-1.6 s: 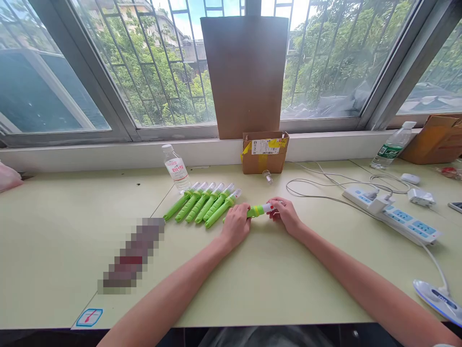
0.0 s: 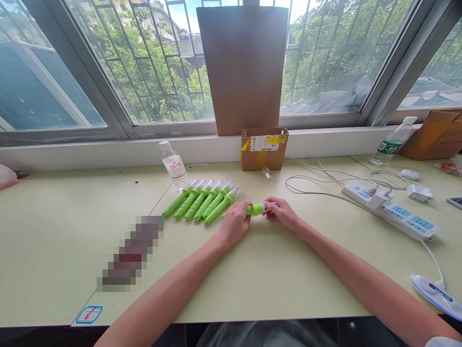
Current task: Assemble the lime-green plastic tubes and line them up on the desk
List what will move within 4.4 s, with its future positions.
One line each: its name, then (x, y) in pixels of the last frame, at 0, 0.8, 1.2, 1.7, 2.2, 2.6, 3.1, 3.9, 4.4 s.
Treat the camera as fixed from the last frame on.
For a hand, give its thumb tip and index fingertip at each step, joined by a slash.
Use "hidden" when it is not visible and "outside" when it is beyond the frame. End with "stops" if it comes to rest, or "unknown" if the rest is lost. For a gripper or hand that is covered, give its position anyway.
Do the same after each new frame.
lime-green plastic tube: (246, 211) (244, 213) (243, 214) (243, 214) (244, 214) (243, 214) (247, 213) (233, 207) (233, 209)
white plastic nozzle: (264, 207) (267, 209) (268, 209) (268, 209) (269, 208) (267, 208) (272, 207) (234, 186) (230, 187)
left hand: (246, 216)/(252, 208) (246, 216)/(253, 208) (244, 217)/(250, 211) (257, 221)/(253, 210) (256, 218)/(252, 210) (255, 218)/(252, 210) (258, 216)/(254, 208) (246, 196)/(236, 211) (246, 197)/(242, 213)
right hand: (264, 203)/(263, 209) (260, 213)/(258, 210) (259, 214)/(259, 213) (260, 213)/(260, 213) (263, 208)/(263, 209) (262, 206)/(262, 210) (279, 188)/(267, 199) (272, 193)/(268, 201) (274, 193)/(272, 199)

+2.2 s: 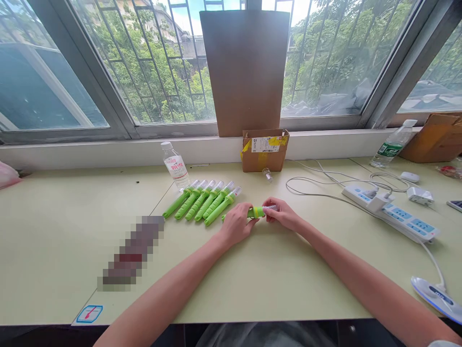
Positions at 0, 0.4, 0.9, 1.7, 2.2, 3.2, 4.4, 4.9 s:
lime-green plastic tube: (244, 215) (243, 215) (247, 214) (233, 208) (234, 209) (235, 210) (240, 213) (241, 213)
white plastic nozzle: (269, 209) (268, 209) (272, 208) (235, 186) (231, 188) (230, 188) (244, 191) (245, 191)
left hand: (256, 219)/(253, 211) (255, 219)/(252, 211) (258, 217)/(254, 209) (247, 197)/(237, 212) (247, 198)/(243, 214) (247, 200)/(240, 217) (258, 206)/(246, 219) (257, 204)/(246, 219)
right hand: (263, 209)/(263, 210) (262, 207)/(263, 211) (280, 189)/(268, 200) (273, 194)/(269, 202) (274, 194)/(273, 200) (273, 197)/(271, 203) (262, 191)/(269, 182) (263, 188)/(267, 178)

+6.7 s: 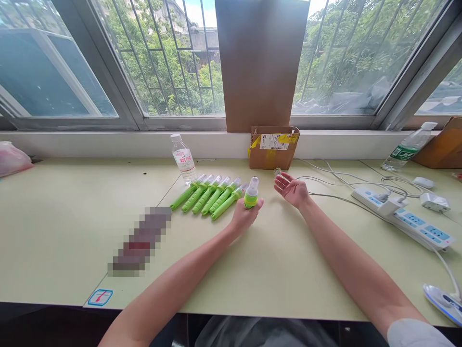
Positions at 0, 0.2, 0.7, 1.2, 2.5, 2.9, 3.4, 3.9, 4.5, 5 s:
lime-green plastic tube: (248, 208) (247, 208) (248, 208) (248, 208) (258, 201) stops
white plastic nozzle: (253, 186) (253, 186) (254, 186) (254, 186) (273, 182) (279, 188) (279, 187) (278, 188) stops
clear plastic cap: (278, 173) (281, 174) (284, 175) (278, 181) (287, 181) (289, 179) (284, 182) (282, 185) stops
left hand: (265, 201)/(253, 214) (265, 201)/(252, 214) (265, 201)/(253, 214) (266, 201)/(252, 213) (267, 207)/(255, 213) (268, 209)/(261, 215) (267, 208)/(260, 217) (267, 208)/(259, 217) (263, 204)/(258, 218) (264, 209)/(262, 205)
right hand: (288, 187)/(283, 174) (285, 185)/(281, 177) (278, 186)/(279, 181) (277, 187)/(278, 182) (290, 170)/(289, 173) (291, 166)/(289, 170) (281, 167)/(281, 171) (278, 173)/(280, 176) (272, 178)/(275, 183) (272, 179)/(276, 184)

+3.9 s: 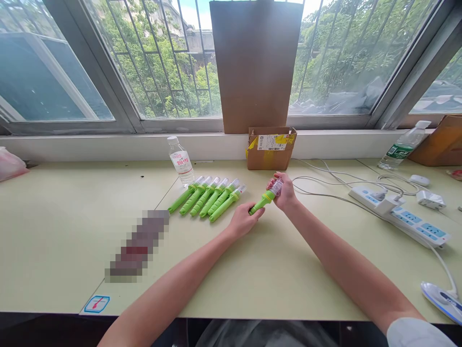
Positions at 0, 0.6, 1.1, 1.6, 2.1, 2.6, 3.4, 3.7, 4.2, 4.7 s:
lime-green plastic tube: (260, 203) (261, 203) (259, 203) (261, 204) (263, 205) (269, 205) stops
white plastic nozzle: (276, 189) (272, 189) (274, 191) (277, 194) (280, 194) (289, 191) stops
clear plastic cap: (278, 186) (274, 186) (277, 188) (281, 192) (285, 191) (294, 188) hidden hidden hidden hidden
left hand: (265, 209)/(258, 218) (261, 205)/(257, 219) (263, 210)/(260, 206) (262, 211)/(258, 204) (266, 212)/(259, 202) (278, 236)/(278, 233) (272, 232)/(282, 228) (276, 234)/(286, 226) (271, 229)/(282, 227) (268, 216)/(264, 214)
right hand: (276, 174)/(278, 176) (270, 178)/(273, 184) (270, 180)/(274, 185) (281, 182)/(277, 188) (274, 187)/(274, 189) (284, 183)/(286, 189) stops

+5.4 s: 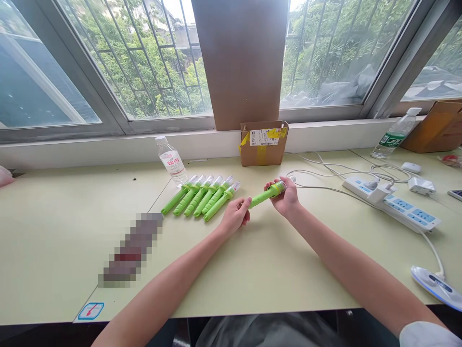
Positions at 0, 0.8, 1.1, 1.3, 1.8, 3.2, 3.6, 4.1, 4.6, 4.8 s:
lime-green plastic tube: (264, 196) (258, 194) (255, 194) (255, 195) (259, 199) (258, 213) (259, 208) (253, 223) (254, 213) (252, 219)
white plastic nozzle: (285, 184) (279, 183) (278, 183) (279, 184) (281, 186) (278, 193) (276, 194) (272, 198) stops
clear plastic cap: (291, 180) (284, 180) (284, 180) (284, 181) (286, 182) (280, 190) (278, 191) (274, 195) stops
left hand: (252, 199)/(250, 210) (248, 195)/(247, 201) (244, 193)/(242, 202) (246, 195)/(244, 200) (257, 206)/(252, 204) (263, 210)/(257, 224) (262, 214)/(254, 219) (269, 228)/(253, 231) (254, 217)/(250, 220) (262, 227)/(254, 229)
right hand: (279, 177)/(281, 182) (273, 176)/(270, 182) (271, 176)/(278, 177) (271, 177)/(277, 182) (276, 174)/(279, 181) (273, 179)/(279, 187) (273, 180)/(278, 186) (265, 188)/(273, 195) stops

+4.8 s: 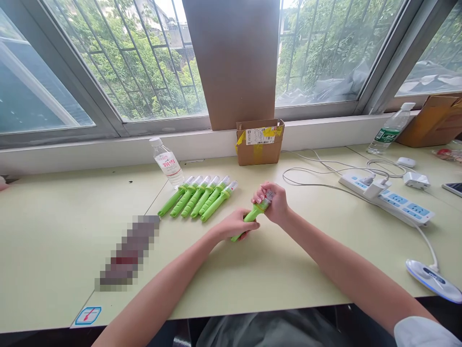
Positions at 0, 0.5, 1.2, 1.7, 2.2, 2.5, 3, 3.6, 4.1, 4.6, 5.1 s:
lime-green plastic tube: (249, 219) (251, 213) (254, 218) (250, 227) (253, 214) (254, 222) (250, 208) (252, 211) (247, 218) (254, 209) (253, 207)
left hand: (259, 227)/(251, 228) (256, 220)/(252, 224) (260, 227)/(251, 229) (265, 235)/(251, 234) (258, 220)/(250, 224) (268, 231)/(254, 231) (250, 212)/(249, 215) (259, 217)/(250, 220) (263, 224)/(251, 225) (259, 218)/(252, 219) (253, 210)/(255, 214)

